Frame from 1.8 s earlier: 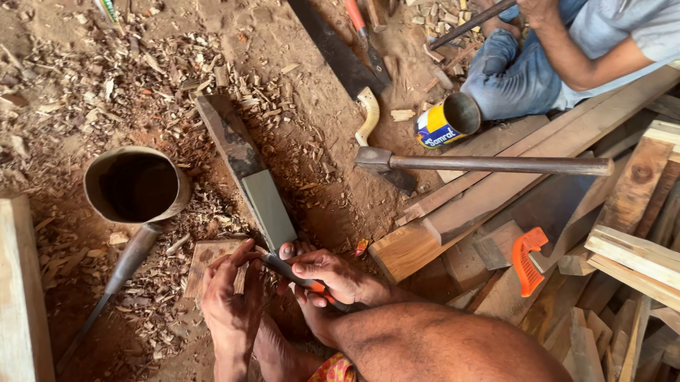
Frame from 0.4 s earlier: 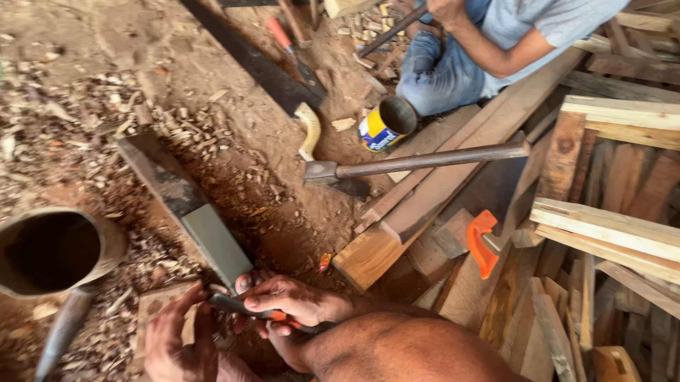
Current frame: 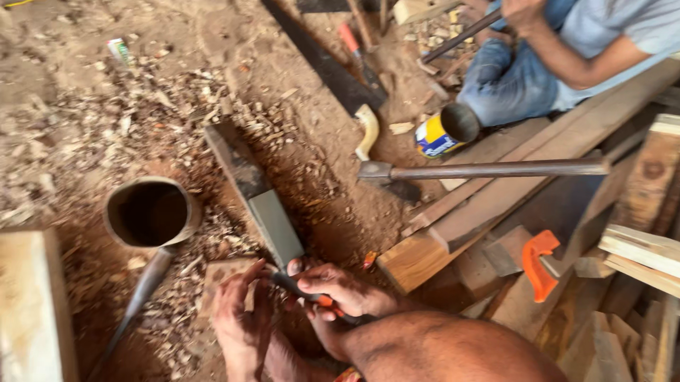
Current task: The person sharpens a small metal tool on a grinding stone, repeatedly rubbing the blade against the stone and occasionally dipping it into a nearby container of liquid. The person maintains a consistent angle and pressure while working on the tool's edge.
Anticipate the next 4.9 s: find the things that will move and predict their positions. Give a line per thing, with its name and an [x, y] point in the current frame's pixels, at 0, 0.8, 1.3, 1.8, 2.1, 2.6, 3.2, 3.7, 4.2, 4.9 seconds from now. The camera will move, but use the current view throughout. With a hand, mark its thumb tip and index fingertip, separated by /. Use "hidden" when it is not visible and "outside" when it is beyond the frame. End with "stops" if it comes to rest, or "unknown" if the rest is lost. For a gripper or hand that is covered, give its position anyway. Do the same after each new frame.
wooden-handled flat chisel with orange label: [324, 301] [321, 307] [324, 306] [323, 304] [327, 306] [330, 302] [333, 297] [338, 284] [359, 238] [361, 238]
left hand: [264, 284]/[259, 266] [265, 287]/[269, 277] [271, 284]/[275, 275] [270, 279]/[273, 271] [274, 286]/[276, 275] [280, 281]/[277, 272] [281, 277]/[276, 263] [277, 275]/[271, 262] [329, 268]/[312, 229] [333, 267]/[309, 225]
right hand: [303, 284]/[293, 293] [299, 289]/[292, 305] [302, 286]/[295, 298] [300, 283]/[290, 295] [305, 286]/[293, 296] [309, 283]/[304, 290] [320, 277]/[308, 288] [334, 266]/[315, 271] [330, 238]/[309, 220] [331, 235]/[311, 217]

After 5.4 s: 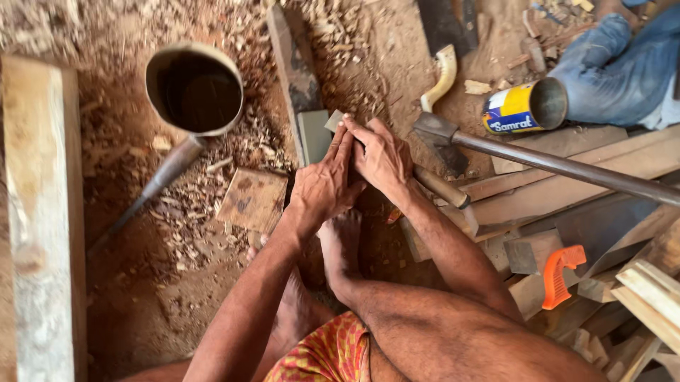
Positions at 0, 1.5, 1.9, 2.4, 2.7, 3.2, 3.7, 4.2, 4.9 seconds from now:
wooden-handled flat chisel with orange label: [397, 160] [394, 143] [390, 164] [385, 164] [372, 194] [380, 193] [379, 194] [381, 195] [383, 149]
left hand: [367, 184]/[347, 118] [355, 177]/[335, 115] [339, 190]/[327, 139] [331, 188]/[319, 139] [342, 205]/[331, 157] [338, 207]/[325, 163] [343, 201]/[331, 158] [332, 192]/[314, 149] [336, 171]/[324, 123]
right hand: [356, 145]/[348, 115] [348, 131]/[344, 112] [343, 165]/[327, 141] [340, 151]/[326, 126] [328, 194]/[312, 178] [330, 181]/[316, 156] [334, 182]/[316, 161] [335, 185]/[318, 164] [331, 141]/[316, 119]

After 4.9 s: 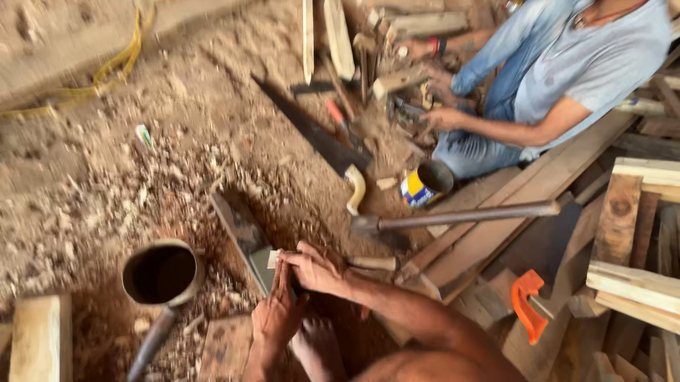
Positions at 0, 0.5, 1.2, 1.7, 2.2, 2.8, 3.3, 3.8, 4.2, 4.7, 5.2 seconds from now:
wooden-handled flat chisel with orange label: [334, 261] [332, 261] [346, 290] [345, 281] [338, 277] [356, 310] [360, 310] [359, 303] [343, 267] stops
left hand: [306, 294]/[283, 259] [306, 303]/[277, 267] [320, 333]/[286, 287] [295, 331]/[284, 289] [297, 320]/[280, 280] [310, 351]/[287, 312] [318, 353]/[294, 310] [323, 345]/[300, 306] [297, 305]/[288, 262] [304, 306]/[285, 263] [298, 309]/[285, 270]
right hand: [287, 272]/[270, 261] [278, 272]/[289, 273] [303, 307]/[290, 298] [309, 287]/[288, 273] [302, 279]/[282, 267] [317, 317]/[293, 305] [323, 314]/[297, 302] [319, 308]/[294, 295] [304, 270]/[287, 257] [309, 270]/[288, 256] [303, 271]/[284, 257]

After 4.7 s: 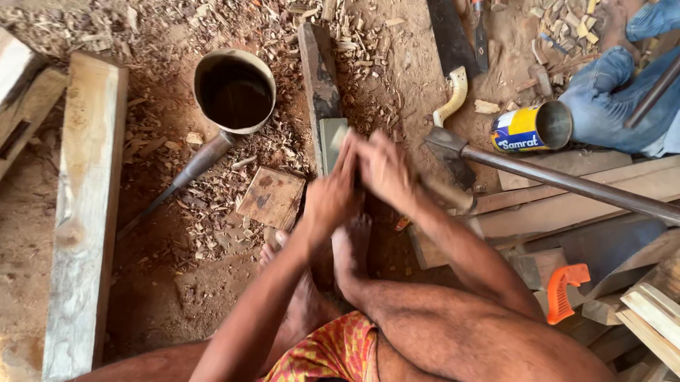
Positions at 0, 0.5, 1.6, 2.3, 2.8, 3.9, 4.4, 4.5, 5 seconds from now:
wooden-handled flat chisel with orange label: [404, 170] [398, 172] [388, 215] [395, 198] [399, 204] [382, 183] [380, 183] [379, 173] [375, 176]
left hand: [345, 192]/[346, 142] [338, 192]/[341, 148] [330, 228]/[327, 185] [352, 219]/[336, 167] [353, 231]/[336, 174] [336, 203]/[322, 152] [335, 191]/[322, 150] [347, 184]/[334, 134] [336, 189]/[323, 134]
right hand: [365, 159]/[352, 136] [359, 158]/[347, 134] [347, 202]/[336, 178] [350, 181]/[343, 162] [350, 192]/[338, 173] [343, 162]/[336, 136] [341, 162]/[331, 140] [336, 153]/[331, 130] [336, 154]/[330, 130]

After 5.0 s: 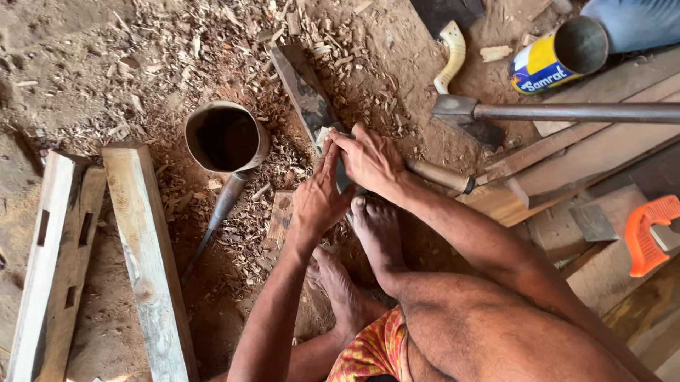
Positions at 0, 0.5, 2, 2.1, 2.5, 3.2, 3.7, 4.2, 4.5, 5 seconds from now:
wooden-handled flat chisel with orange label: [395, 161] [395, 162] [416, 158] [416, 156] [422, 165] [402, 147] [407, 138] [407, 136] [408, 141] [403, 131]
left hand: [359, 186]/[330, 138] [359, 189]/[329, 144] [372, 174]/[351, 130] [372, 178]/[351, 134] [376, 193]/[353, 148] [373, 189]/[364, 140] [383, 179]/[362, 139] [389, 174]/[361, 136] [388, 185]/[361, 147] [373, 167]/[353, 119]
right hand: [352, 151]/[339, 130] [351, 153]/[338, 131] [376, 150]/[363, 123] [374, 152]/[360, 127] [378, 161]/[365, 137] [385, 139]/[373, 140] [375, 135]/[365, 123] [383, 150]/[359, 126] [387, 155]/[364, 133] [374, 141]/[356, 122]

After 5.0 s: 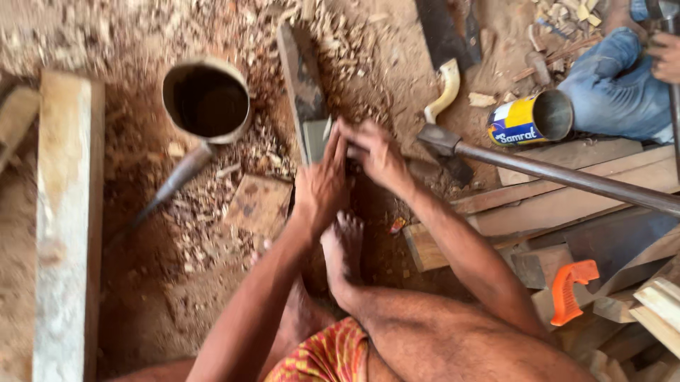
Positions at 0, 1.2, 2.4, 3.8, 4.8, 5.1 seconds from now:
wooden-handled flat chisel with orange label: [382, 152] [374, 210] [384, 157] [386, 155] [383, 144] [389, 203]
left hand: [345, 179]/[339, 127] [335, 220]/[331, 174] [351, 190]/[332, 136] [363, 180]/[343, 135] [348, 164]/[344, 125] [364, 213]/[341, 172]
right hand: [351, 154]/[341, 131] [345, 189]/[320, 173] [350, 151]/[332, 122] [369, 155]/[347, 129] [363, 146]/[346, 115] [366, 177]/[337, 162]

